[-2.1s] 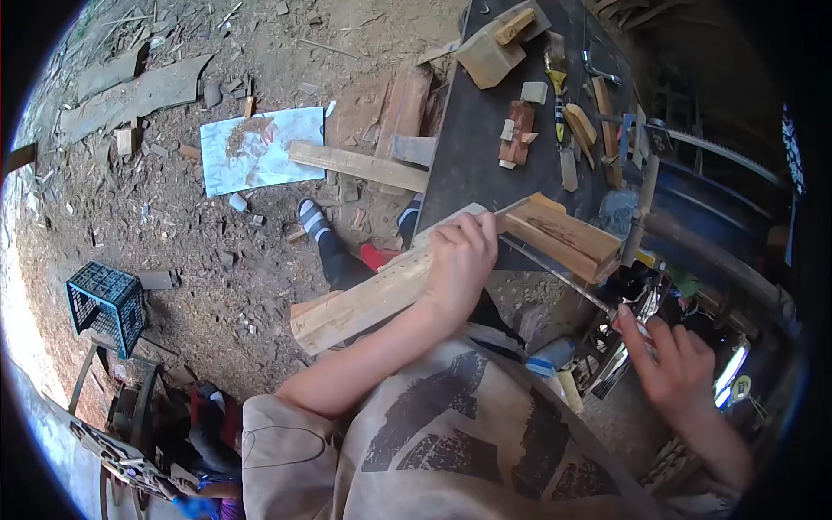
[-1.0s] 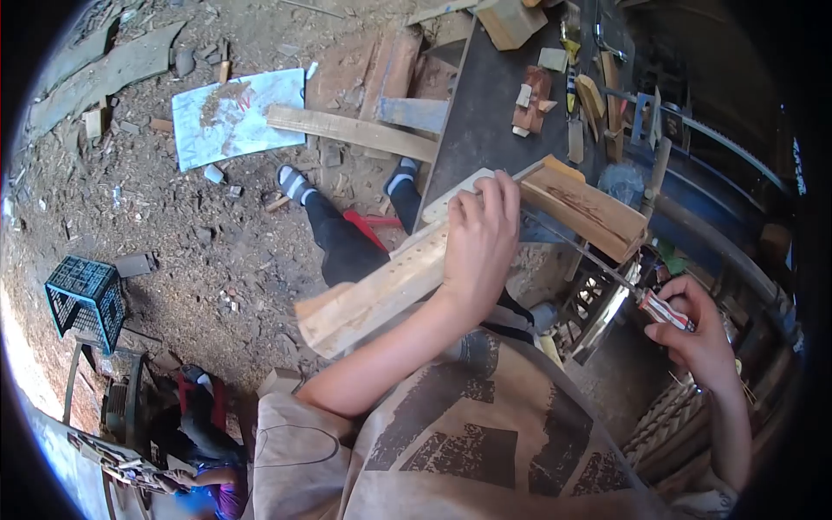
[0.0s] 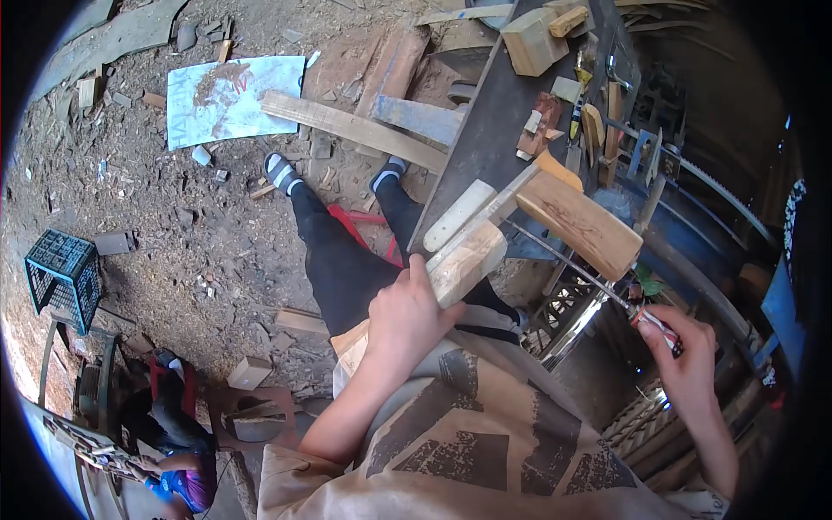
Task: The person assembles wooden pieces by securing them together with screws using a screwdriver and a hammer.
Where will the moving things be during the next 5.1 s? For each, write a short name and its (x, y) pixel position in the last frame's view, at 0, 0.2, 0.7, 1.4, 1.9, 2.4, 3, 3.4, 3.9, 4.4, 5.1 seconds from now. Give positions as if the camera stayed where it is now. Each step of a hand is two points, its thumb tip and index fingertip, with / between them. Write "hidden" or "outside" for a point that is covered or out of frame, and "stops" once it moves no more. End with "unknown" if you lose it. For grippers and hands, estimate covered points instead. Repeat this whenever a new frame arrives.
right hand: (645, 324)/(648, 309) (653, 307)/(642, 327) (639, 344)/(639, 303) (641, 353)/(651, 312) (635, 341)/(630, 338) (633, 338)/(645, 303) (648, 327)/(662, 303) (638, 320)/(631, 352) (635, 338)/(649, 317) (633, 339)/(633, 326) (638, 303)/(646, 345)

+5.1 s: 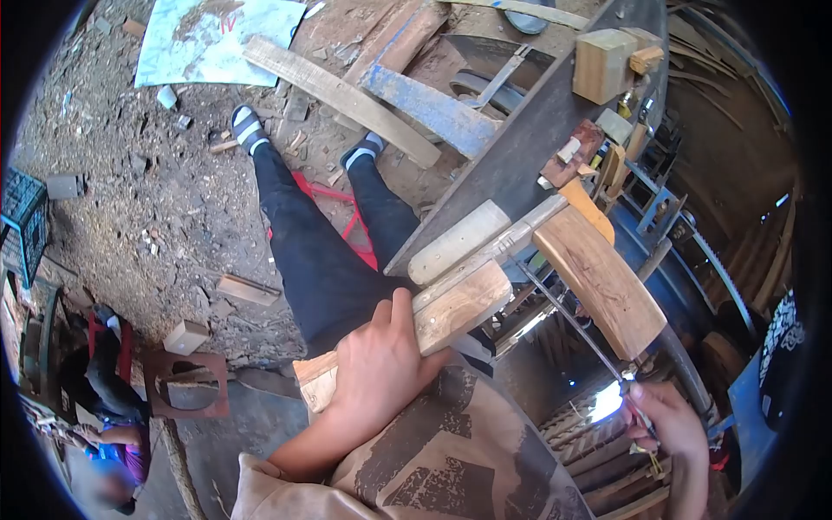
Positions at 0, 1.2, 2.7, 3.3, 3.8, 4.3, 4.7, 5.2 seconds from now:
wooden frame assembly: (486, 279) (488, 274) (493, 262) stops
screwdriver with flag-patterned handle: (607, 364) (619, 364) (670, 422) (616, 385) (628, 369) (650, 367) (680, 397) (687, 435)
left hand: (440, 351)/(402, 311) (448, 351)/(404, 312) (457, 347)/(414, 313) (456, 344)/(411, 303) (450, 344)/(414, 300) (458, 343)/(416, 309) (452, 342)/(420, 299) (459, 345)/(420, 300)
right hand: (634, 385)/(629, 423) (645, 395)/(641, 405) (682, 484)/(696, 430) (664, 495)/(669, 478) (688, 485)/(676, 475) (707, 442)/(686, 455) (697, 464)/(688, 447) (702, 460)/(686, 462)

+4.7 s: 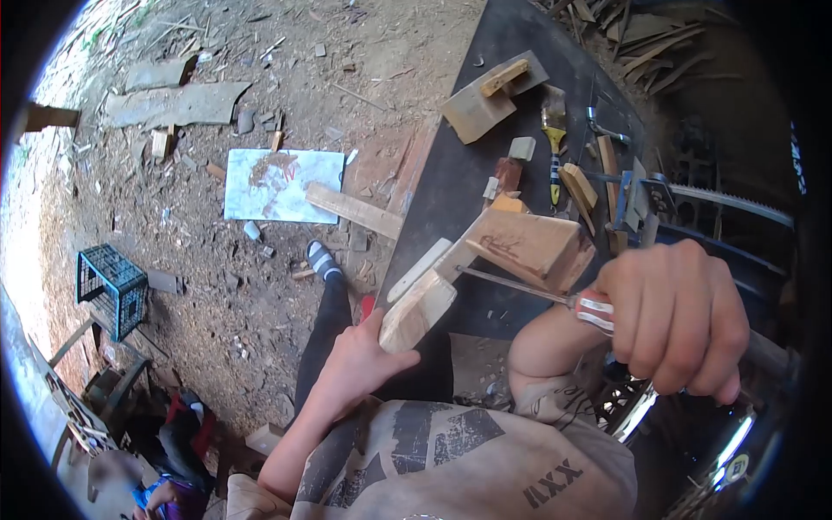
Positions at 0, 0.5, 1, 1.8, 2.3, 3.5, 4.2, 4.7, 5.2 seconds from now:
wooden frame assembly: (437, 283) (434, 287) (430, 282) (430, 283) (434, 286) (433, 287) (430, 290) (425, 293) (420, 282)
screwdriver with flag-patterned handle: (569, 303) (592, 341) (578, 336) (611, 339) (594, 372) (570, 378) (571, 335) (554, 344) (548, 324)
left hand: (409, 354)/(389, 327) (415, 357)/(390, 328) (397, 351)/(368, 324) (401, 334)/(377, 262) (401, 337)/(387, 295) (392, 331)/(383, 296) (393, 334)/(382, 303) (402, 336)/(376, 295) (394, 328)/(379, 277)
right hand: (719, 419)/(684, 396) (739, 410)/(681, 419) (693, 426)/(676, 406) (702, 391)/(694, 374) (657, 480)/(646, 447) (682, 482)/(653, 488) (739, 383)/(691, 391) (600, 398)/(600, 358) (562, 356)/(608, 352)

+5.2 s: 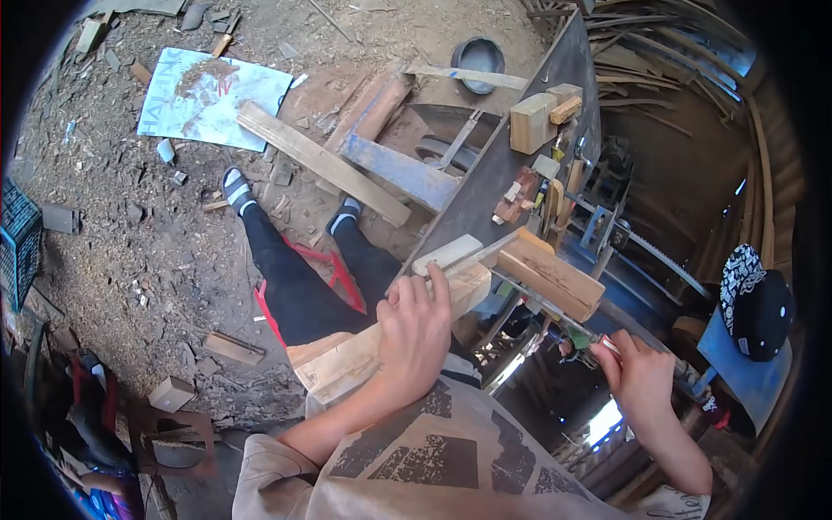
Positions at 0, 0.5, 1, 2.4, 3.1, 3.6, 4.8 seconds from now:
wooden frame assembly: (472, 278) (475, 277) (481, 277) (487, 286) (512, 294) (512, 289) (505, 275)
screwdriver with flag-patterned handle: (582, 330) (588, 328) (577, 334) (630, 373) (646, 371) (611, 346) (585, 344)
left hand: (432, 316)/(427, 266) (431, 308)/(430, 260) (434, 312)/(438, 257) (461, 331)/(456, 279) (489, 343)/(508, 272) (507, 309)/(535, 255) (489, 303)/(524, 239)
right hand: (594, 352)/(620, 353) (605, 353)/(617, 338) (596, 358)/(612, 342) (632, 380)/(645, 355) (652, 363)/(662, 344) (612, 375)/(622, 357) (604, 351)/(591, 377)

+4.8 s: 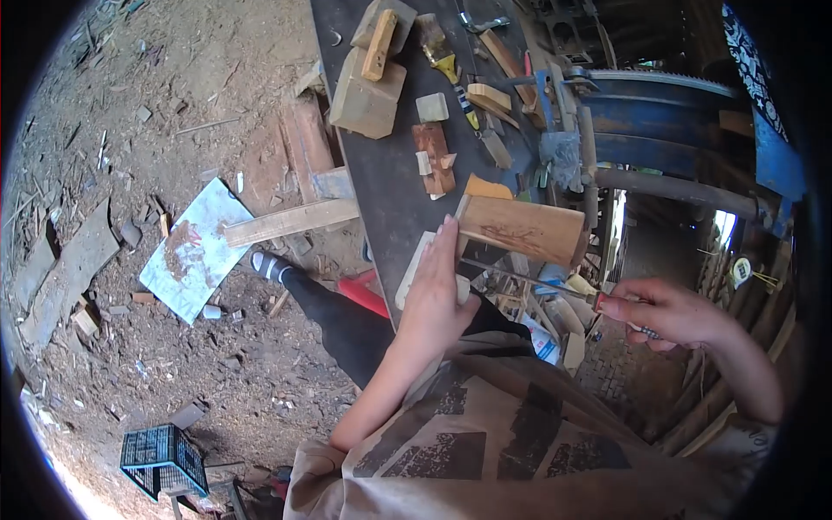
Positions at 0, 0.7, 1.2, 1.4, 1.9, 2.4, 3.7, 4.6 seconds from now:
wooden frame assembly: (462, 266) (446, 276) (444, 273) (443, 274) (445, 275) (447, 275) (454, 273) (462, 274)
screwdriver with flag-patterned handle: (585, 296) (581, 287) (575, 294) (569, 275) (581, 285) (584, 278) (581, 276) (617, 292)
left hand: (469, 296)/(453, 220) (448, 332)/(418, 260) (448, 324)/(416, 256) (446, 323)/(414, 257) (448, 326)/(420, 256) (449, 320)/(420, 257) (454, 319)/(423, 258) (464, 320)/(435, 264)
right hand: (608, 302)/(613, 326) (612, 318)/(637, 298) (600, 291)/(635, 330) (603, 296)/(631, 302) (614, 308)/(635, 291) (602, 269)/(621, 297) (604, 279)/(614, 306) (665, 308)/(662, 281)

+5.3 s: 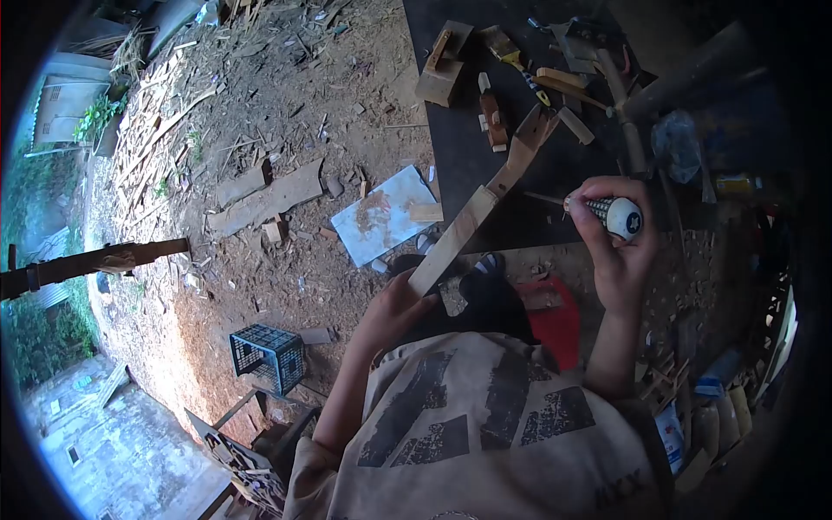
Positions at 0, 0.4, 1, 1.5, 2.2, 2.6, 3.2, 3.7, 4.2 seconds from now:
wooden frame assembly: (482, 201) (483, 203) (483, 202) (494, 175) (476, 175) (476, 182) (486, 208) stops
screwdriver with flag-patterned handle: (578, 205) (586, 248) (553, 250) (569, 188) (500, 123) (490, 109) (447, 44) (442, 44) (460, 71)
left hand: (435, 302)/(413, 270) (430, 302)/(424, 272) (431, 287)/(429, 279) (478, 171)/(493, 117) (452, 172)/(477, 123) (435, 201)/(450, 190) (435, 264)/(460, 258) (444, 261)/(457, 252) (444, 259)/(456, 249)
right hand: (573, 207)/(589, 194) (608, 246)/(627, 238) (609, 331)/(616, 273) (622, 263)/(615, 225) (543, 135)/(544, 138) (522, 114)/(526, 109) (438, 33)/(472, 52) (444, 30)/(470, 47) (502, 47)/(502, 65)

